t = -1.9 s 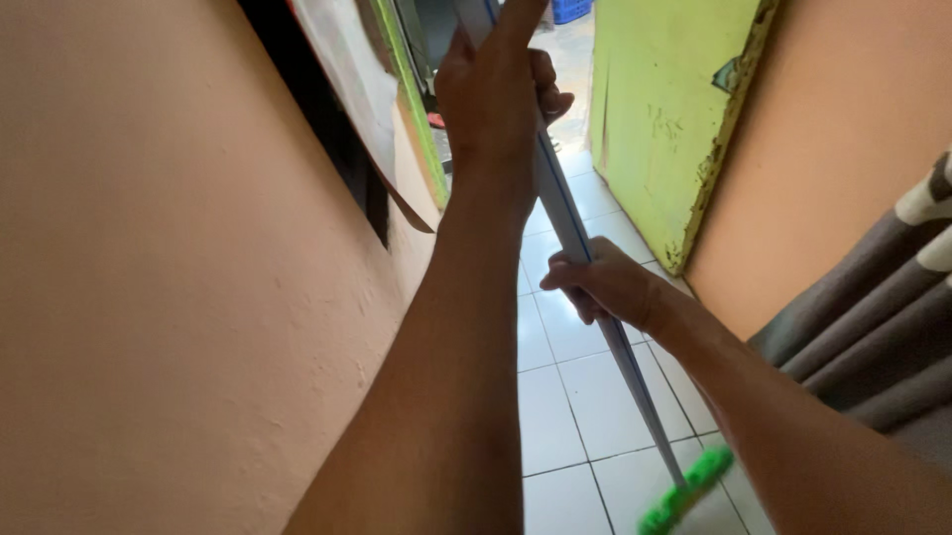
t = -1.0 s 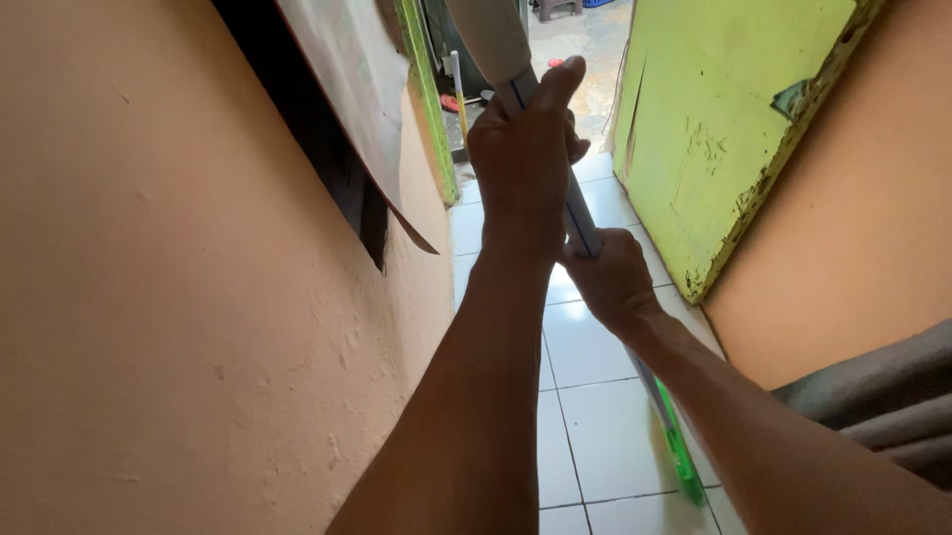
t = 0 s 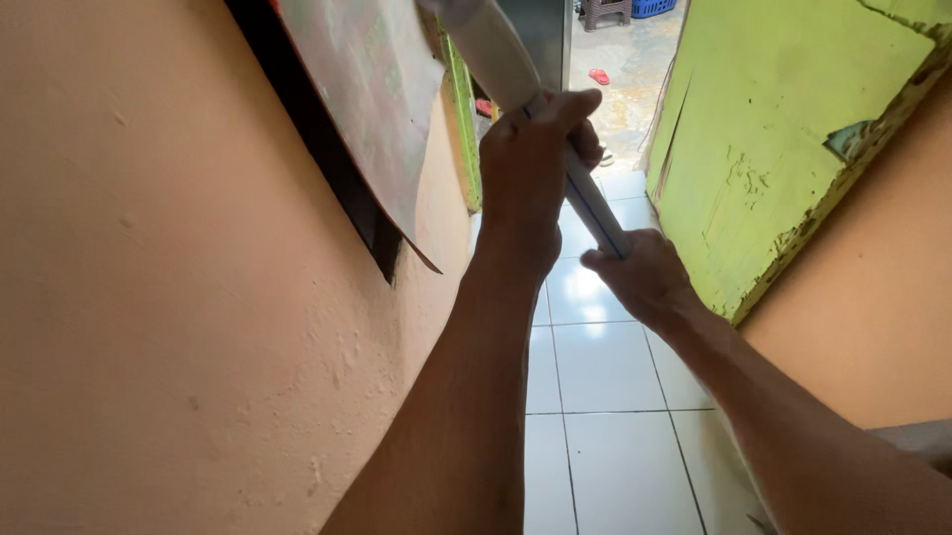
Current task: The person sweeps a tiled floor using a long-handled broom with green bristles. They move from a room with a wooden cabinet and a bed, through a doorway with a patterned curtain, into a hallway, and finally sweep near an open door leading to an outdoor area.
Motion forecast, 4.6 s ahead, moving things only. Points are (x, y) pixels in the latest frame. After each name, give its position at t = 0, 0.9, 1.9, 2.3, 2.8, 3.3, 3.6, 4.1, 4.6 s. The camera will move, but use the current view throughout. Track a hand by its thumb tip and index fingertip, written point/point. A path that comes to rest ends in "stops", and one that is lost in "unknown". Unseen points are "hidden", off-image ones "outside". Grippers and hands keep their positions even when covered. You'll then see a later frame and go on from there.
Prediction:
long-handled broom with green bristles: (607, 232) (578, 330) (475, 303) (414, 315) (442, 393) (493, 259) (528, 273) (562, 260) (593, 182)
left hand: (590, 91)/(579, 125) (587, 156)/(576, 195) (448, 150)/(452, 193) (280, 87)/(332, 123) (399, 235)/(387, 294) (461, 32)/(478, 68) (564, 93)/(553, 154) (616, 131)/(587, 170) outside/(646, 38)
right hand: (586, 260)/(609, 282) (542, 280)/(558, 298) (452, 315)/(483, 343) (400, 325)/(459, 360) (416, 392)/(463, 439) (469, 266)/(504, 301) (499, 307)/(503, 323) (538, 273)/(540, 304) (561, 180)/(559, 208)

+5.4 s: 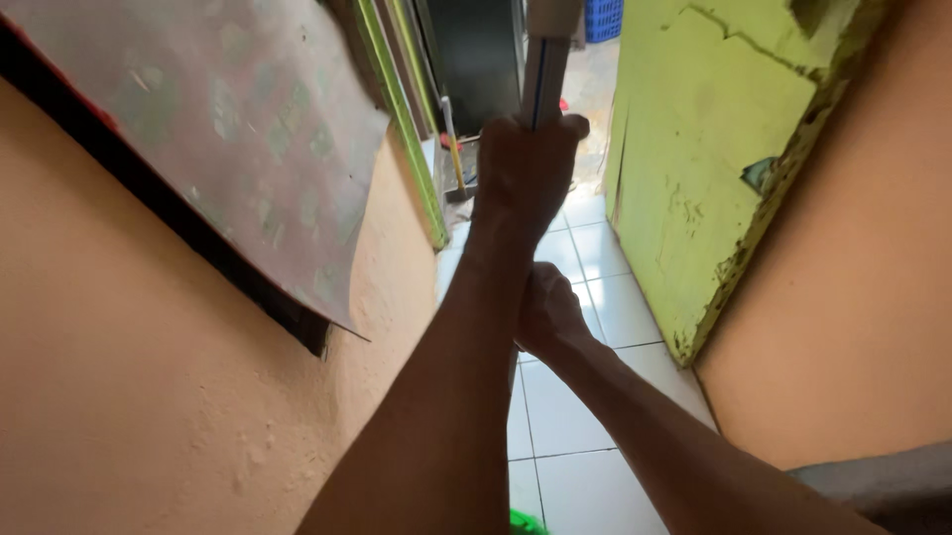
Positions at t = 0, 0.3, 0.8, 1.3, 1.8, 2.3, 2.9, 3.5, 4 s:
long-handled broom with green bristles: (524, 267) (516, 222) (659, 469) (609, 396) (701, 385) (649, 419) (722, 209) (668, 296) (660, 316)
left hand: (580, 119)/(567, 151) outside/(552, 7) (635, 467)/(666, 437) (690, 427)/(675, 443) (796, 465)/(779, 476) (755, 449)/(739, 460) (778, 304)/(738, 260) (719, 332)/(719, 344) (721, 381)/(716, 371)
right hand: (501, 256)/(505, 305) (484, 230)/(499, 251) (627, 418)/(608, 416) (643, 456)/(643, 477) (728, 500)/(732, 469) (703, 515)/(705, 510) (761, 349)/(755, 276) (705, 359)/(701, 362) (711, 404)/(711, 400)

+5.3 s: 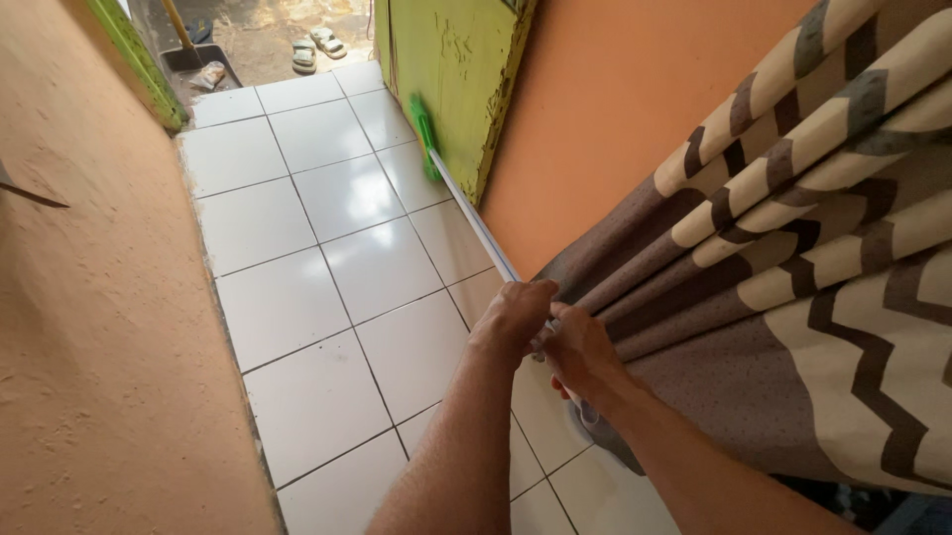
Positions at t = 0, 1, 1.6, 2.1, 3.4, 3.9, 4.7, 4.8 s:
long-handled broom with green bristles: (491, 250) (584, 285) (584, 345) (581, 382) (399, 160) (381, 55) (396, 121) (390, 139)
left hand: (549, 284)/(544, 311) (634, 387)/(582, 343) (649, 417)/(583, 397) (644, 416)/(622, 428) (448, 194)/(453, 203) (409, 88)/(425, 115) (433, 146)/(443, 161) (431, 171)/(441, 177)
right hand: (537, 323)/(532, 329) (679, 471)/(652, 433) (666, 516)/(658, 492) (638, 493)/(630, 485) (444, 225)/(451, 206) (411, 80)/(421, 80) (432, 153)/(444, 169) (425, 167)/(436, 184)

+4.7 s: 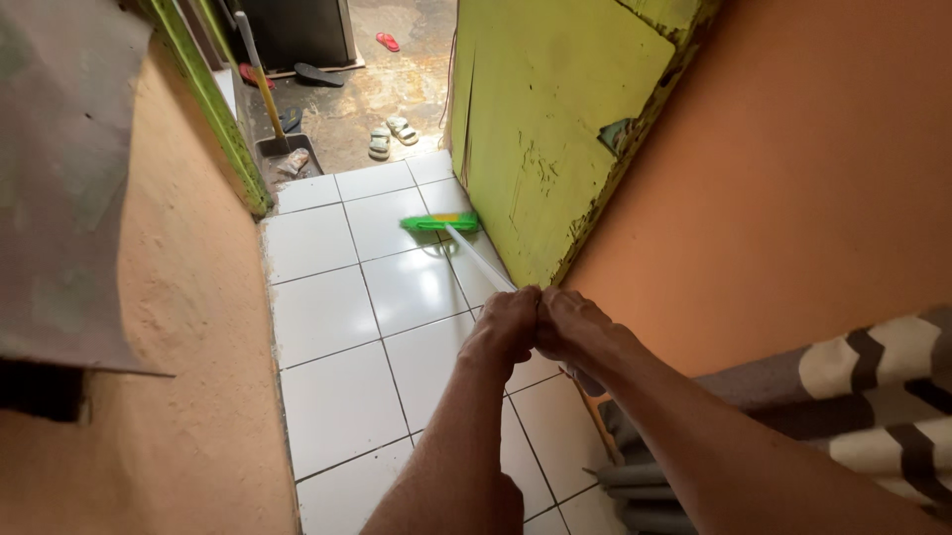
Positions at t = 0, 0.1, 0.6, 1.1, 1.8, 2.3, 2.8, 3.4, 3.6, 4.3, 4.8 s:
long-handled broom with green bristles: (494, 276) (490, 304) (488, 336) (526, 383) (490, 290) (418, 160) (430, 310) (455, 253) (416, 305) (357, 356) (363, 311)
left hand: (532, 306)/(540, 317) (532, 340)/(540, 341) (515, 360)/(534, 373) (497, 379)/(521, 353) (517, 297)/(500, 269) (472, 145)/(461, 174) outside/(429, 58) (437, 134)/(439, 177) (384, 60)/(380, 118) (246, 192)/(251, 247) (356, 43)/(349, 100)
right hand: (532, 315)/(542, 329) (529, 342)/(538, 355) (528, 370)/(528, 380) (535, 356)/(530, 363) (481, 288)/(474, 269) (426, 221)/(433, 208) (395, 212)/(413, 234) (421, 256)/(449, 286) (373, 235)/(400, 264) (349, 378)/(403, 381) (329, 289)/(352, 335)

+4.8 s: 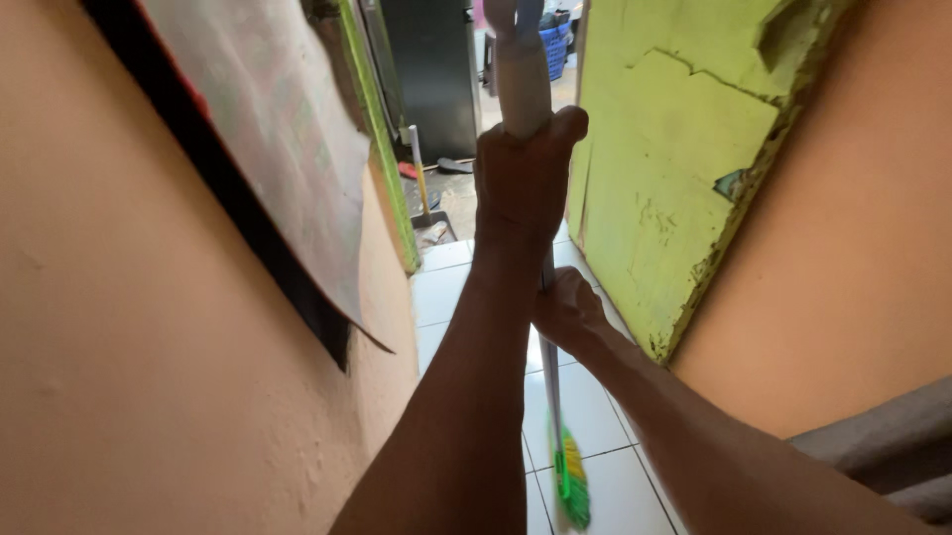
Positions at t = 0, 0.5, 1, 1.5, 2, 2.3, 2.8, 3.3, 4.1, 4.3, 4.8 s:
long-handled broom with green bristles: (547, 282) (764, 179) (819, 155) (770, 151) (722, 134) (730, 84) (729, 140) (704, 106) (777, 97) (744, 117) (739, 130)
worn lime-green wooden door: (677, 149) (677, 149) (707, 54) (669, 76) (612, 80) (621, 126) stops
left hand: (570, 127)/(561, 154) (802, 54)/(808, 46) (805, 78)/(773, 65) (754, 81)/(717, 75) (667, 88)/(615, 83) (726, 25)/(663, 10) (740, 140)/(741, 112) (749, 85)/(726, 107) (818, 82)/(795, 68) (777, 101)/(761, 90) (768, 110)/(747, 115)
right hand: (515, 282)/(529, 314) (749, 187)/(735, 204) (805, 143)/(813, 102) (756, 139)/(751, 136) (702, 127)/(710, 134) (714, 68)/(714, 83) (683, 148)/(674, 154) (674, 141)/(665, 147) (722, 119)/(711, 124) (700, 136)/(691, 141) (695, 149)/(690, 158)

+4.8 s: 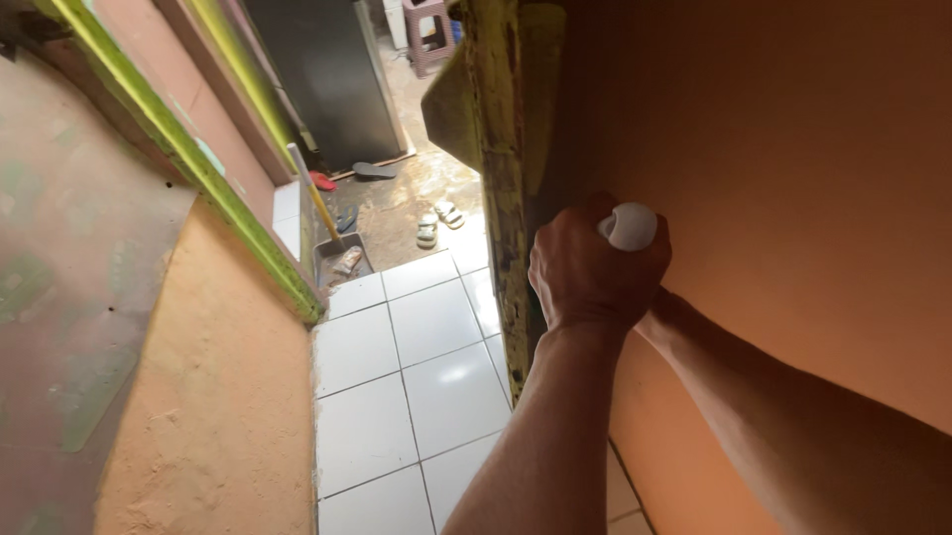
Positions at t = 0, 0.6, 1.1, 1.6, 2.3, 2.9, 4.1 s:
long-handled broom with green bristles: (626, 227) (555, 397) outside outside outside outside (109, 492)
left hand: (656, 221)/(629, 215) outside unknown
right hand: (573, 240)/(567, 253) (501, 435)/(503, 440) outside/(424, 497) outside outside outside (185, 431)/(201, 479)

